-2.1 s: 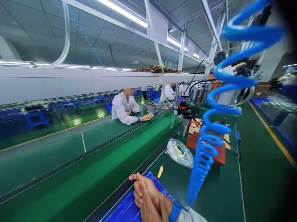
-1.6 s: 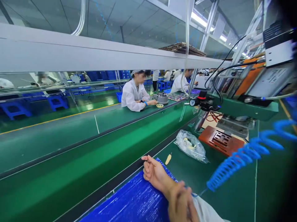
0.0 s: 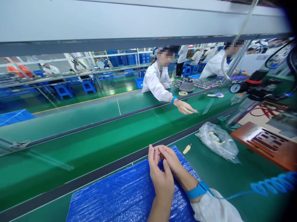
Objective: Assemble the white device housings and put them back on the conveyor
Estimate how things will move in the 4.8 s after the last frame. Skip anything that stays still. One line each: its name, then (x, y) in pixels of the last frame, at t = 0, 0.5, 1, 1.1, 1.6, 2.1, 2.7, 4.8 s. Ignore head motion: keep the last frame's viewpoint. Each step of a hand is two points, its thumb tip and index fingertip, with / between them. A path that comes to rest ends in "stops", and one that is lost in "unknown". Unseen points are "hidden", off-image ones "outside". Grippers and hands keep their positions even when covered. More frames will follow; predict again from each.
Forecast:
left hand: (164, 158)/(151, 147) (165, 159)/(159, 148) (167, 160)/(164, 148) (168, 160)/(165, 148) (169, 160)/(169, 149) (169, 160)/(170, 149) (168, 160)/(169, 150) (206, 187)/(203, 178)
right hand: (158, 147)/(155, 151) (161, 144)/(162, 152) (161, 145)/(159, 149) (160, 145)/(159, 149) (161, 147)/(159, 148) (162, 146)/(160, 149) (161, 148)/(161, 150) (158, 146)/(157, 149)

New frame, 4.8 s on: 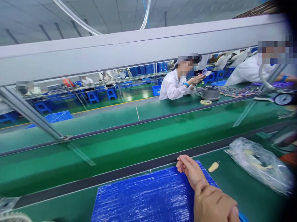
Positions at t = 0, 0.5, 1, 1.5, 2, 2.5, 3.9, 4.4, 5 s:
white device housing with purple part: (205, 74) (205, 74) (205, 74) (205, 74) (205, 74) (205, 74) hidden (168, 164) (175, 171)

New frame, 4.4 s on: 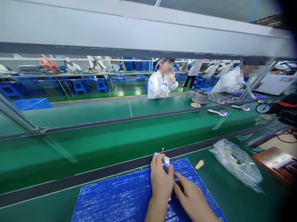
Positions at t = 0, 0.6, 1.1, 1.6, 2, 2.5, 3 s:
white device housing with purple part: (166, 163) (171, 170) (173, 173) (177, 171) (176, 172) (177, 174) (177, 175)
left hand: (168, 166)/(166, 156) (165, 162)/(162, 155) (162, 157)/(159, 158) (170, 161)/(162, 153) (164, 159)/(161, 149) (165, 161)/(164, 150) (165, 161)/(164, 151)
right hand: (174, 179)/(171, 172) (169, 156)/(165, 157) (168, 163)/(164, 168) (169, 159)/(168, 163) (169, 159)/(166, 160) (169, 160)/(167, 162) (168, 160)/(167, 164)

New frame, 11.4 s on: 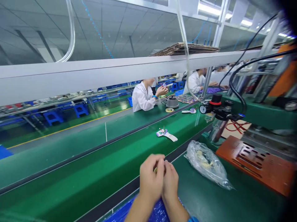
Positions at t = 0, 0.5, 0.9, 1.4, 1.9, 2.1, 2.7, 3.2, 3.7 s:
white device housing with purple part: (166, 134) (163, 138) (161, 142) (156, 147) (113, 201) (111, 221) (109, 217) (111, 217) (111, 217)
left hand: (167, 164)/(166, 160) (167, 138)/(167, 137) (159, 142)/(156, 139) (153, 141)/(150, 137) (110, 191)/(102, 188) (112, 203)/(107, 202) (114, 199)/(114, 188) (115, 200)/(117, 188) (116, 202)/(120, 190)
right hand: (166, 160)/(161, 164) (169, 158)/(165, 161) (168, 157)/(165, 160) (168, 157)/(166, 159) (141, 173)/(140, 171) (120, 194)/(122, 188) (117, 207)/(115, 208) (117, 206)/(117, 211) (120, 203)/(120, 208)

